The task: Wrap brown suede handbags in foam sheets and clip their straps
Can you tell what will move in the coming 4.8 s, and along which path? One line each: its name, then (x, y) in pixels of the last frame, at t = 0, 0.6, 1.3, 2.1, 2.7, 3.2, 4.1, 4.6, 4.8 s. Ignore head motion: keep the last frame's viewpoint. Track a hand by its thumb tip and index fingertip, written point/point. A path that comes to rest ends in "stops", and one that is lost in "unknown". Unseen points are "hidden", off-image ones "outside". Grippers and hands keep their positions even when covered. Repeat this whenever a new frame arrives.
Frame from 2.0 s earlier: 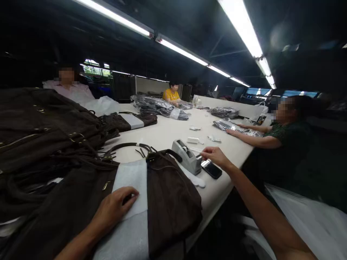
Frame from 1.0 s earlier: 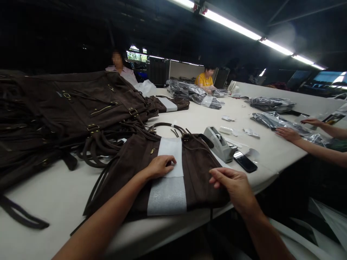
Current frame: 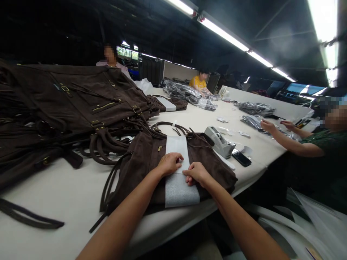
piece of clear tape: hidden hidden hidden (235, 149) (197, 164) (177, 167) (175, 171) hidden hidden
right hand: (181, 172)/(189, 170) (187, 179)/(184, 172) (228, 139)/(229, 144) (236, 148)/(234, 152) (200, 162)/(197, 165) (176, 170)/(180, 168) (180, 177)/(175, 170) (229, 143)/(227, 144) (231, 138)/(231, 143)

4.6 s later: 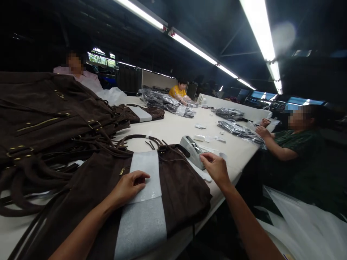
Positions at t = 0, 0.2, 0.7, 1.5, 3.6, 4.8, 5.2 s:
brown suede handbag with white foam band: (142, 195) (142, 195) (142, 195) (142, 195) (139, 195) (89, 205) (97, 219)
piece of clear tape: hidden hidden (204, 150) (177, 183) hidden hidden hidden
left hand: (144, 185)/(149, 180) (145, 185)/(149, 180) (146, 186)/(149, 180) (144, 187)/(149, 181) (144, 240)/(156, 201) outside outside
right hand: (200, 157)/(199, 157) (204, 148)/(205, 153) (205, 148)/(205, 151) (182, 183)/(182, 182) (188, 208)/(185, 202) (145, 178)/(141, 173) (151, 181)/(144, 186)

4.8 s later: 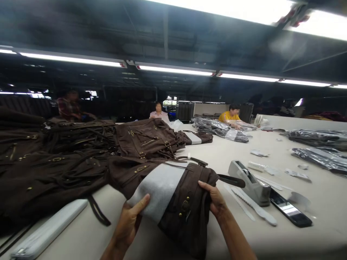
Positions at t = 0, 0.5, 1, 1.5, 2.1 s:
brown suede handbag with white foam band: (165, 191) (166, 206) (175, 202) (199, 131) (200, 137)
left hand: (148, 191)/(144, 183) (118, 197)/(123, 198) unknown
right hand: (198, 182)/(195, 179) (201, 188)/(196, 192) (215, 195)/(213, 182) (222, 114)/(224, 112) (186, 169)/(186, 166)

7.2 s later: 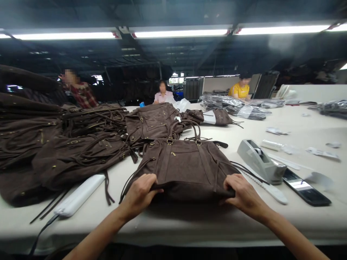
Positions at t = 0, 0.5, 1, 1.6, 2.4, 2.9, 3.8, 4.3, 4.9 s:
brown suede handbag: (187, 170) (184, 171) (180, 172) (183, 171) (187, 174) (182, 170) (181, 181) (178, 183) (174, 184)
left hand: (160, 187)/(154, 191) (157, 172)/(156, 170) (156, 188)/(160, 182) (158, 196)/(168, 190) (136, 208)/(152, 184) (133, 189)/(147, 182) (120, 214)/(135, 201) (121, 232)/(131, 207) (224, 147)/(222, 142)
right hand: (222, 201)/(230, 193) (208, 176)/(214, 170) (210, 189)/(208, 180) (217, 192)/(206, 184) (228, 208)/(218, 192) (233, 190)/(216, 185) (256, 208)/(233, 191) (254, 209)/(234, 194) (251, 210)/(235, 193)

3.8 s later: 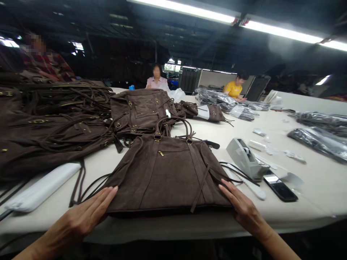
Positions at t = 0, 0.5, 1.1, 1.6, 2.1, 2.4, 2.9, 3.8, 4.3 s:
brown suede handbag: (171, 176) (168, 178) (162, 179) (165, 177) (163, 174) (163, 175) (163, 172) (167, 169) (171, 169)
left hand: (97, 210)/(117, 197) (97, 232)/(110, 204) (219, 144)/(218, 138) (194, 163)/(194, 152) (191, 163)/(191, 154) (191, 163)/(191, 154) (197, 164)/(195, 153) (212, 152)/(206, 161) (194, 151)/(192, 151)
right hand: (239, 204)/(222, 187) (238, 205)/(222, 191) (234, 205)/(223, 190) (230, 213)/(217, 196) (210, 156)/(208, 155) (205, 157)/(207, 148) (209, 173)/(208, 170) (209, 159)/(209, 165) (225, 170)/(222, 173)

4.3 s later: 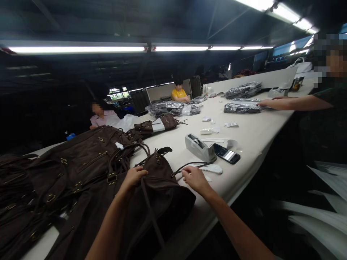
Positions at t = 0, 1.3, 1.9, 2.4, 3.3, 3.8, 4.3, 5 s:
brown suede handbag: (127, 209) (127, 213) (125, 214) (123, 216) (115, 226) (112, 232) (110, 231) (121, 222)
right hand: (182, 172)/(182, 175) (177, 183)/(186, 188) (177, 188)/(177, 185) (176, 180)/(175, 178) (167, 194)/(172, 186) (171, 195)/(173, 193) (173, 184)/(177, 192) (184, 187)/(178, 182)

